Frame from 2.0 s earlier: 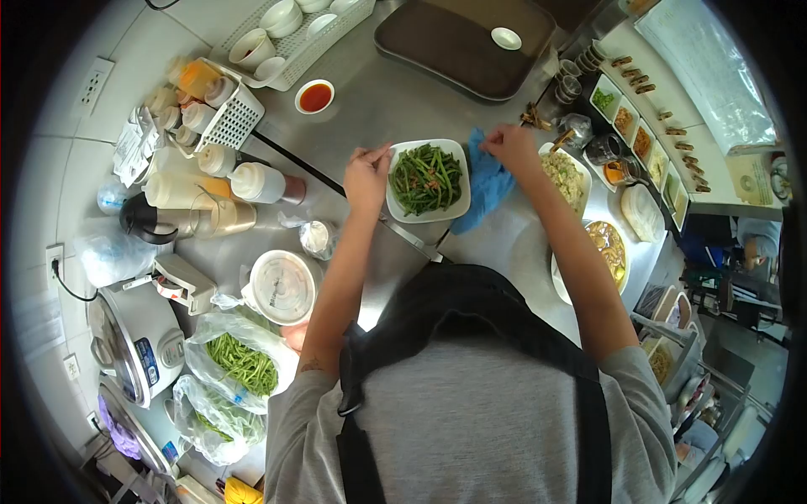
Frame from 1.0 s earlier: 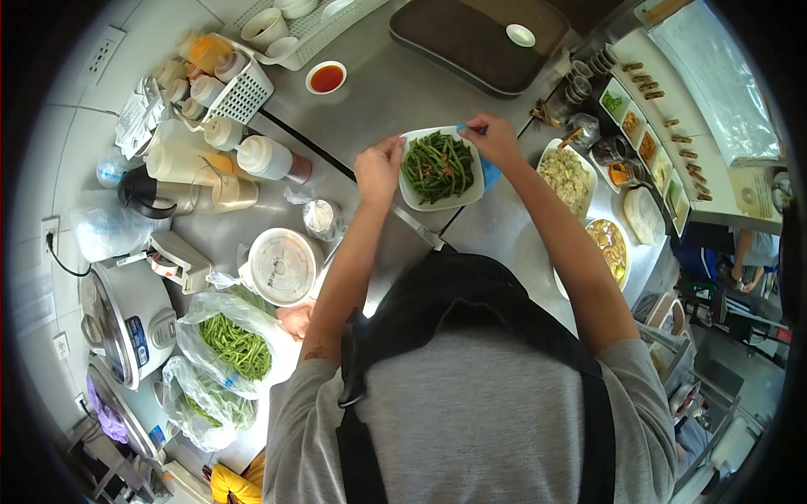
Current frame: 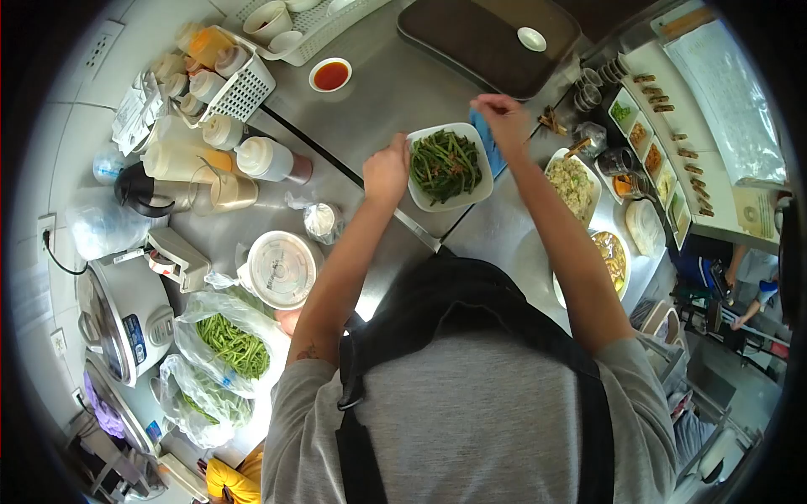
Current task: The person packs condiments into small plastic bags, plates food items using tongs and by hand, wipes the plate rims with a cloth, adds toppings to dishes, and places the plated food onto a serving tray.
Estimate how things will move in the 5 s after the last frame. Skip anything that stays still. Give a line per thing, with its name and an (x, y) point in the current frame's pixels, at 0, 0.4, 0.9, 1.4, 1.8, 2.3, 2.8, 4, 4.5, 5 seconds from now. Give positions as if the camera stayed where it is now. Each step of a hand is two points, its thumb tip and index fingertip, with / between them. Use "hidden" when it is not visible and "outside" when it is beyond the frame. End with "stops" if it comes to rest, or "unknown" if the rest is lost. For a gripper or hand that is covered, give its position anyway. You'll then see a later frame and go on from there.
square white dish of stir-fried greens: (448, 166) (446, 169) (434, 172) (447, 165) (451, 164) (539, 167) (593, 140) (608, 152) (610, 155) (582, 150)
blue cloth: (489, 142) (488, 147) (496, 152) (463, 127) (462, 219) (470, 168) stops
small metal condiment spoon: hidden hidden hidden hidden hidden hidden (633, 163) (652, 177) (645, 169) (653, 175)
left hand: (409, 144)/(405, 139) (408, 144)/(402, 140) (427, 131)/(413, 129) (436, 125)/(423, 119) (419, 183)/(411, 174) (492, 179)/(494, 167) (557, 138)/(559, 132) (581, 146)/(579, 136) (582, 149)/(582, 142) (542, 152)/(544, 147)
right hand: (476, 106)/(477, 102) (477, 121)/(479, 113) (502, 145)/(495, 134) (470, 125)/(454, 116) (487, 200)/(480, 183) (599, 168)/(590, 156) (643, 168)/(634, 163) (667, 201)/(659, 188) (668, 198)/(654, 187) (669, 194)/(659, 184)

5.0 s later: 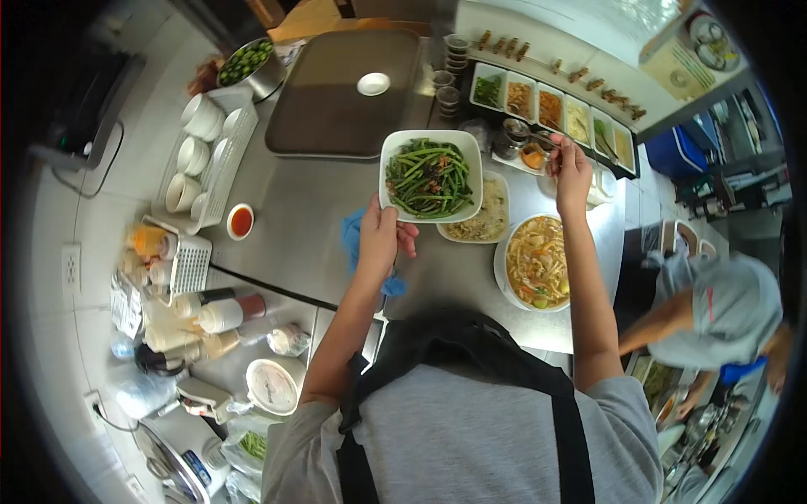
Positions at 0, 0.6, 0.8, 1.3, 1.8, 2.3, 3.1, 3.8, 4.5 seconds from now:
square white dish of stir-fried greens: (431, 176) (296, 251) (299, 245) (300, 229) stops
squeeze bottle of red sauce: (231, 312) (231, 312) (231, 312) (231, 312) (231, 312) (264, 229) (301, 187) (213, 292) (215, 295)
squeeze bottle of dark sauce: (200, 301) (200, 301) (200, 301) (200, 301) (200, 301) (200, 301) (193, 314) (208, 354) (215, 322)
left hand: (392, 208)/(398, 197) (288, 286)/(294, 280) (289, 279)/(295, 273) (331, 289)/(315, 278) (311, 333)/(302, 334) (228, 328)/(207, 338) (205, 307)/(192, 313) (215, 349)/(204, 352) (224, 327)/(201, 337)
right hand: (562, 140)/(548, 137) (557, 132)/(545, 129) (560, 129)/(552, 129) (381, 260)/(375, 243) (257, 315)/(232, 289) (254, 259)/(245, 228) (312, 208)/(279, 179) (230, 309)/(209, 283) (373, 260)/(373, 235)

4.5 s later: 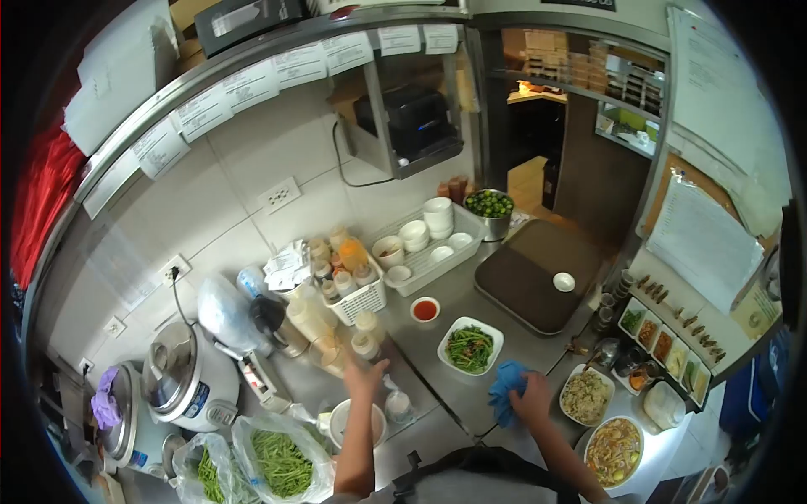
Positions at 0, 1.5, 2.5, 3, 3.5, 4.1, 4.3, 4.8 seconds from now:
square white dish of stir-fried greens: (470, 346) (531, 326) (529, 267) stops
blue cloth: (508, 391) (489, 394) (489, 394) (482, 387) (487, 387) (480, 390) stops
dark wooden clothespin: (575, 346) (575, 346) (571, 342) (549, 288) (541, 280) hidden hidden hidden
light wooden clothespin: (577, 350) (577, 350) (577, 350) (577, 350) (577, 350) (575, 346) (574, 350) (589, 336)
white paper order ticket: (300, 64) (300, 64) (300, 64) (300, 64) (300, 64) (300, 64) (300, 64) (302, 217)
left hand: (379, 358)/(353, 347) (502, 328)/(506, 328) (509, 338)/(511, 333) (496, 399)/(506, 377) (501, 395)/(509, 372) (455, 258)/(456, 264) (354, 138)/(358, 140) (299, 222)/(286, 217)
right hand: (511, 394)/(522, 378) (519, 377)/(522, 359) (576, 347)/(586, 344) (553, 294)/(557, 287) (562, 315)/(584, 291) (580, 332)/(587, 325) (578, 342)/(583, 342) (576, 330)/(578, 331)

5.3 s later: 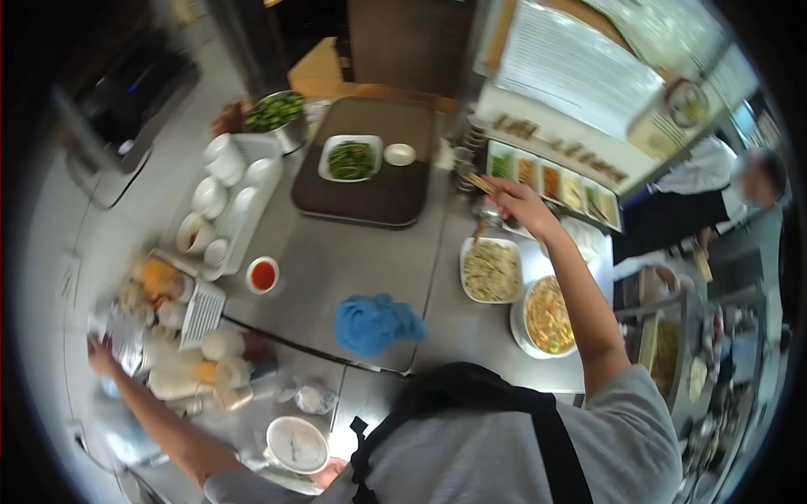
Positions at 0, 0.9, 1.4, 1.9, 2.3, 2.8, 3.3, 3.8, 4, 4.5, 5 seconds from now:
light wooden clothespin: (482, 184) (549, 132) hidden hidden hidden hidden hidden hidden hidden hidden hidden
left hand: (92, 332)/(91, 331) (73, 314)/(61, 299) unknown
right hand: (494, 197)/(484, 182) (548, 139)/(550, 137) (556, 183)/(555, 184) (566, 222)/(562, 223) (536, 252)/(539, 247) (547, 234)/(544, 231) (505, 171)/(501, 159) (466, 189)/(471, 187) (361, 376)/(358, 370) (307, 460)/(297, 448) (318, 434)/(307, 424)

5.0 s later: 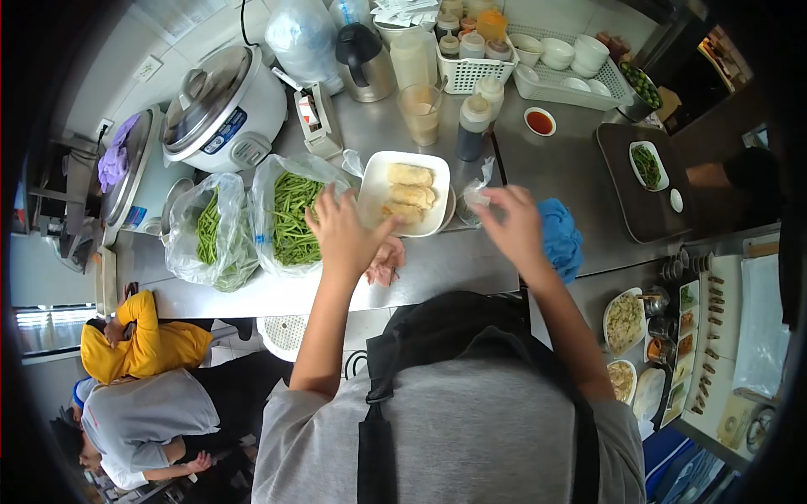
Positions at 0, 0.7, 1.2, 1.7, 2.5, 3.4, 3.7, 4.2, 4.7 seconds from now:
blue cloth: (560, 239) (584, 270) (602, 250) (573, 250) (590, 247) (568, 301) (568, 301) (570, 303) (563, 302)
square white dish of spring rolls: (405, 194) (406, 196) (519, 222) (549, 247) (552, 255) (593, 215) stops
wooden clothespin: hidden hidden hidden hidden hidden (720, 329) (724, 320) (634, 230) (633, 227)
left hand: (395, 218)/(351, 194) (361, 207)/(369, 207) (477, 196)/(475, 184) (549, 211)/(545, 208) (545, 220)/(539, 215) (571, 207)/(564, 203) (571, 269)/(572, 240) (571, 299)/(581, 290) (687, 110)/(688, 99)
right hand: (481, 212)/(488, 198) (604, 265)/(606, 269) (628, 235)/(624, 231) (567, 216)/(568, 212) (581, 250)/(588, 243) (720, 327)/(724, 327) (727, 324)/(727, 325) (639, 229)/(640, 232) (635, 230)/(641, 231)

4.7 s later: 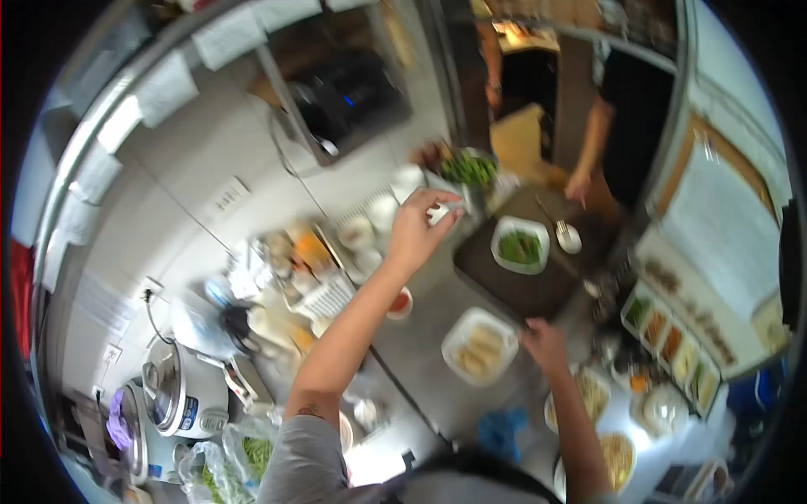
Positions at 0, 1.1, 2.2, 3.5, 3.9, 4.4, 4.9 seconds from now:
wooden clothespin: hidden (519, 371) (490, 387) (709, 330) hidden hidden hidden
white paper order ticket: (443, 212) (430, 390) (442, 385) (282, 305) (244, 265) (245, 266) hidden
left hand: (455, 212)/(450, 197) (437, 399)/(429, 375) (444, 407)/(436, 380) (290, 327)/(288, 307) (222, 250)/(214, 245) (225, 249)/(225, 250) (243, 247)/(231, 236)
right hand: (520, 336)/(531, 325) (514, 374)/(516, 361) (500, 391)/(495, 385) (705, 336)/(717, 318) (577, 443)/(580, 433) (501, 458)/(502, 451) (503, 450)/(512, 443)

